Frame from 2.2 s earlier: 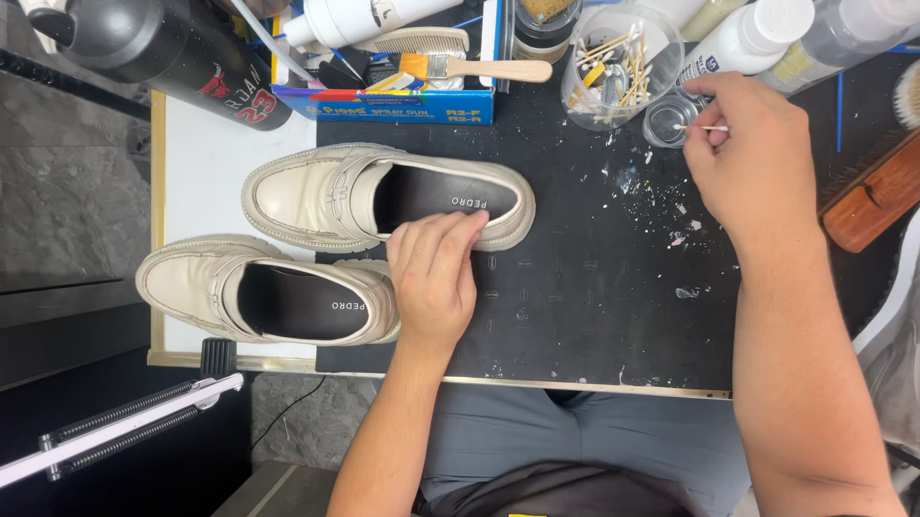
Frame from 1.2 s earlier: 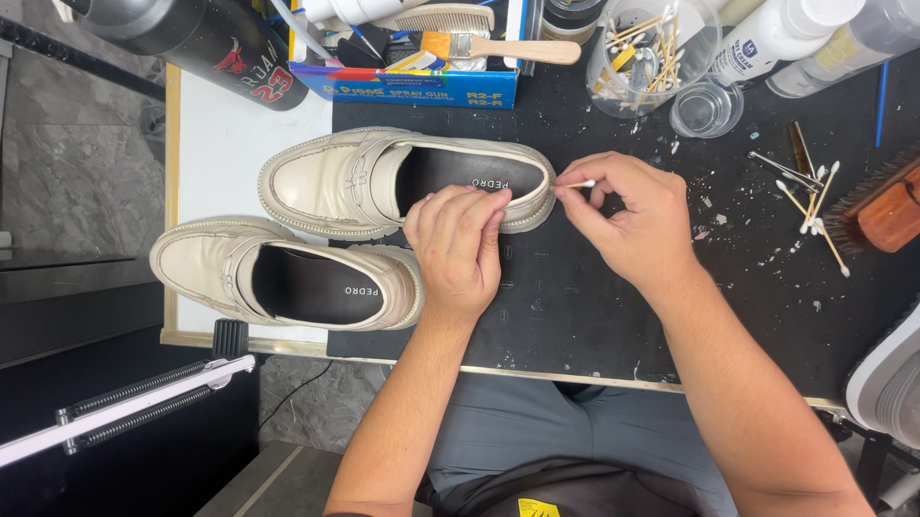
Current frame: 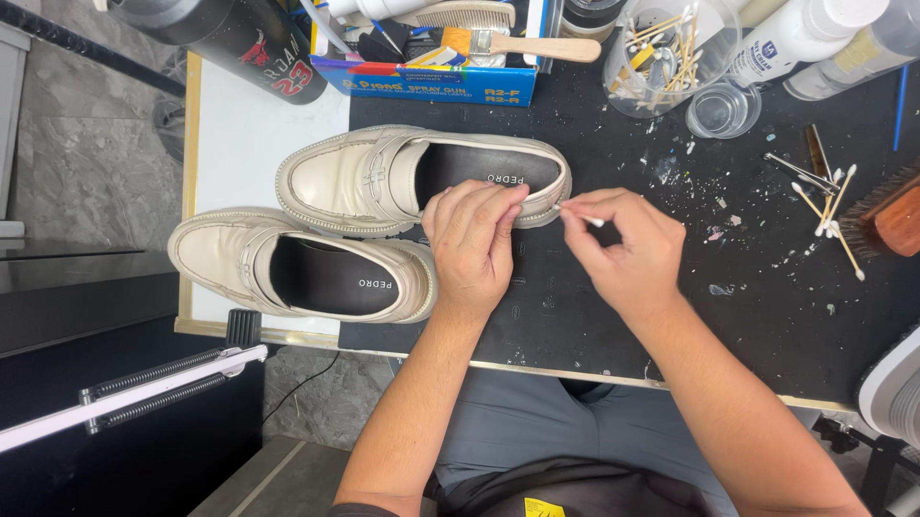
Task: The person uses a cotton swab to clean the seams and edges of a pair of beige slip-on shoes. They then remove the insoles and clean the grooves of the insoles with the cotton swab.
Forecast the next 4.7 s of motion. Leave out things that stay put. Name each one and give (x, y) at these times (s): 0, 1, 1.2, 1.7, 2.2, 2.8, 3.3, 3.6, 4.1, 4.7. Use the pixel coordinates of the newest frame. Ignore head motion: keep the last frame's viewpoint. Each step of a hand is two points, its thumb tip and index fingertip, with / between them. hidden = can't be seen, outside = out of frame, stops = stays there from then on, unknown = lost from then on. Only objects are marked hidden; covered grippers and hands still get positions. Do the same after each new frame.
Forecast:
cotton swab: (578, 215) (581, 220) (585, 190) (590, 168) (573, 225) (551, 232) (579, 211) (597, 172) (557, 109) (644, 184)
left hand: (519, 202)/(522, 188) (519, 204)/(522, 192) (520, 203)/(523, 191) (523, 204)/(523, 190) (509, 208)/(523, 188) (501, 207)/(520, 185) (507, 204)/(519, 186) (515, 206)/(520, 188) (516, 206)/(521, 185) (482, 225)/(513, 177)
right hand: (563, 210)/(578, 210) (572, 210)/(585, 209) (574, 189)/(586, 185) (575, 168)/(588, 162) (555, 223)/(571, 226) (540, 228)/(557, 233) (561, 211)/(573, 210) (579, 173)/(595, 170) (545, 116)/(556, 109) (631, 194)/(643, 180)

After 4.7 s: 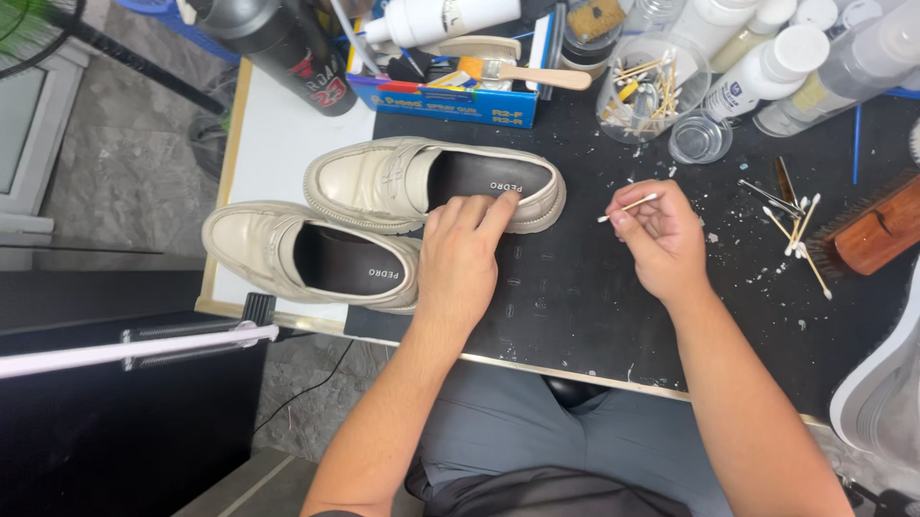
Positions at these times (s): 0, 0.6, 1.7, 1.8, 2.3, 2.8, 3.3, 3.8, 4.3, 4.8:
beige loafer: (434, 187) (363, 194) (312, 188) (311, 191) (312, 192) (368, 178) stops
patterned shoe with orange sole: hidden hidden hidden hidden hidden outside outside (550, 291) (670, 290) (642, 289)
cotton swab: (628, 207) (620, 198) (635, 200) (635, 200) (630, 203) (638, 193) (635, 195) (740, 248) (874, 315) (874, 315)
left hand: (485, 232)/(513, 190) (394, 217)/(429, 187) (344, 223)/(366, 201) (339, 252)/(362, 200) (307, 236)/(331, 214) outside outside (423, 423)/(377, 324) (500, 287)/(515, 263) (525, 283)/(523, 257)
right hand: (617, 215)/(627, 203) (607, 209)/(614, 197) (624, 210)/(631, 197) (626, 212)/(632, 199) (622, 218)/(628, 205) (629, 216)/(627, 190) (626, 217)/(621, 190) (718, 219)/(697, 217) (839, 272)/(842, 214) (776, 286)/(778, 249)

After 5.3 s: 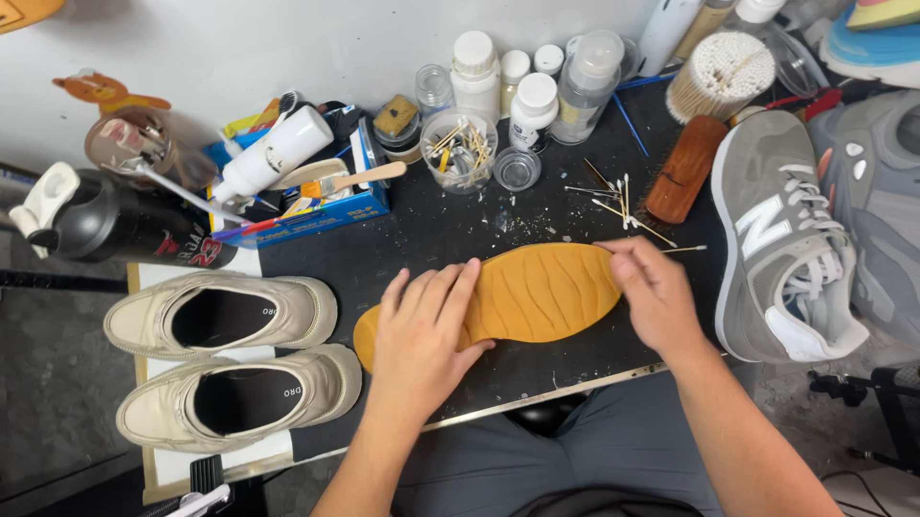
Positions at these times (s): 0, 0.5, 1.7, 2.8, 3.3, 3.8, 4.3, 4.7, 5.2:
patterned shoe with orange sole: (489, 302) (434, 297) stops
cotton swab: (609, 208) (615, 204) (544, 178) (544, 263) (533, 259) (513, 271) (514, 268) (523, 280) (521, 276)
left hand: (489, 351)/(475, 258) (438, 331)/(439, 253) (461, 333)/(431, 249) (482, 336)/(437, 239) stops
right hand: (615, 260)/(604, 250) (621, 227)/(627, 205) (546, 181)/(543, 174) (534, 262)/(540, 258) (528, 259)/(530, 251) (509, 273)/(510, 265) (508, 267)/(509, 261) (515, 275)/(518, 270) (513, 272)/(516, 268)

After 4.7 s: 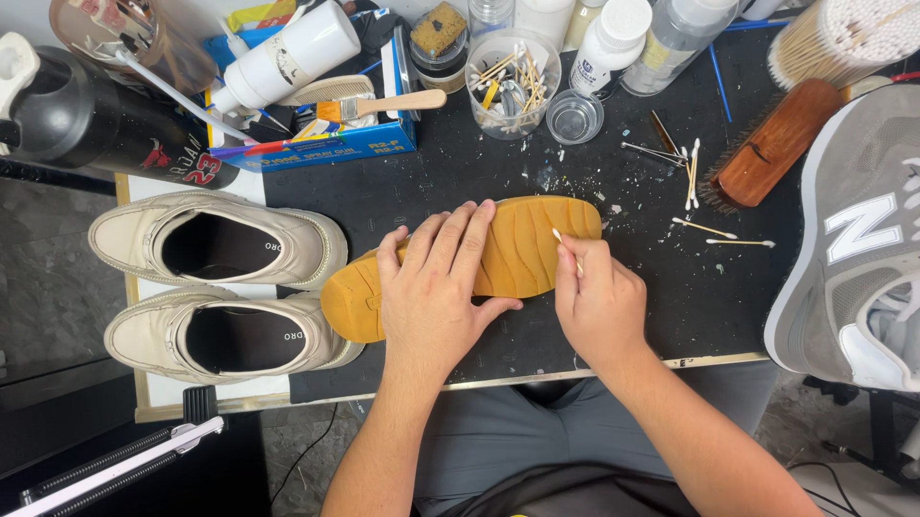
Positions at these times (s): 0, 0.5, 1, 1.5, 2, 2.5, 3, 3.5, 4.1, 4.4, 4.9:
cotton swab: (566, 250) (564, 245) (560, 238) (577, 273) (574, 264) (615, 148) (594, 117) (615, 114) (559, 224) (562, 228) (558, 236)
right hand: (563, 247)/(568, 242) (562, 244)/(566, 240) (561, 239)/(564, 235) (572, 271)/(577, 269) (574, 272)/(580, 267) (602, 143)/(628, 123) (595, 112)/(606, 100) (608, 111)/(631, 95) (561, 218)/(568, 204) (567, 219)/(571, 209) (558, 240)/(555, 222)

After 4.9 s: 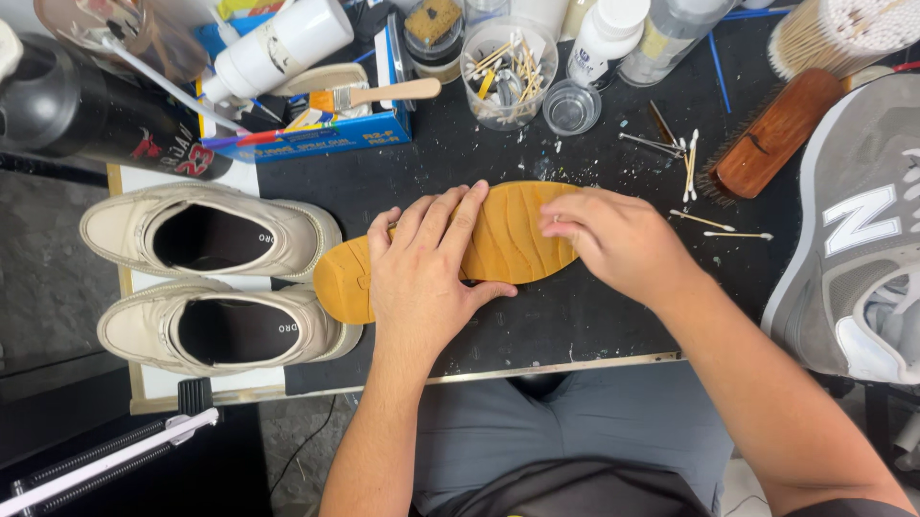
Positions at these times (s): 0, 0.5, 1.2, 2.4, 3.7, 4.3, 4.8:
cotton swab: (555, 221) (568, 231) (585, 246) (573, 240) (558, 252) (577, 235) hidden
right hand: (555, 226)/(552, 207) (568, 228)/(569, 225) (576, 241)/(565, 242) (573, 238)/(574, 235) (566, 255)/(564, 250) (566, 240)/(573, 222) (617, 83)/(620, 68)

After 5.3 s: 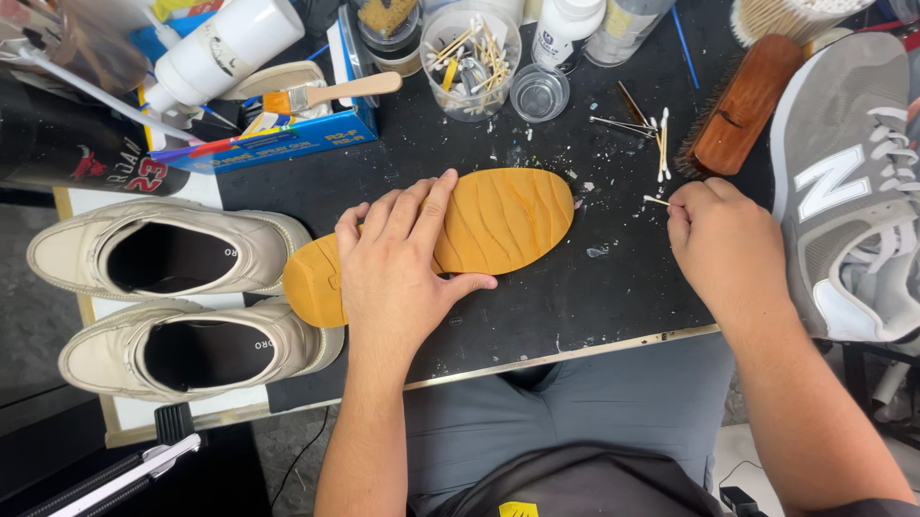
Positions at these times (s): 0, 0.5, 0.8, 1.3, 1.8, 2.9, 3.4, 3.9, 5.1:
cotton swab: (664, 203) (620, 151) (590, 86) (569, 94) (571, 88) hidden hidden hidden hidden
cotton swab: (660, 148) hidden hidden hidden hidden (656, 150) (648, 145) (568, 103) (542, 149)
right hand: (675, 208)/(680, 207) (619, 164)/(622, 135) (599, 83)/(599, 76) (575, 90)/(576, 86) (579, 89)/(586, 82) (656, 177)/(671, 181) (651, 173)/(666, 178) (588, 144)/(601, 133) (545, 147)/(560, 146)

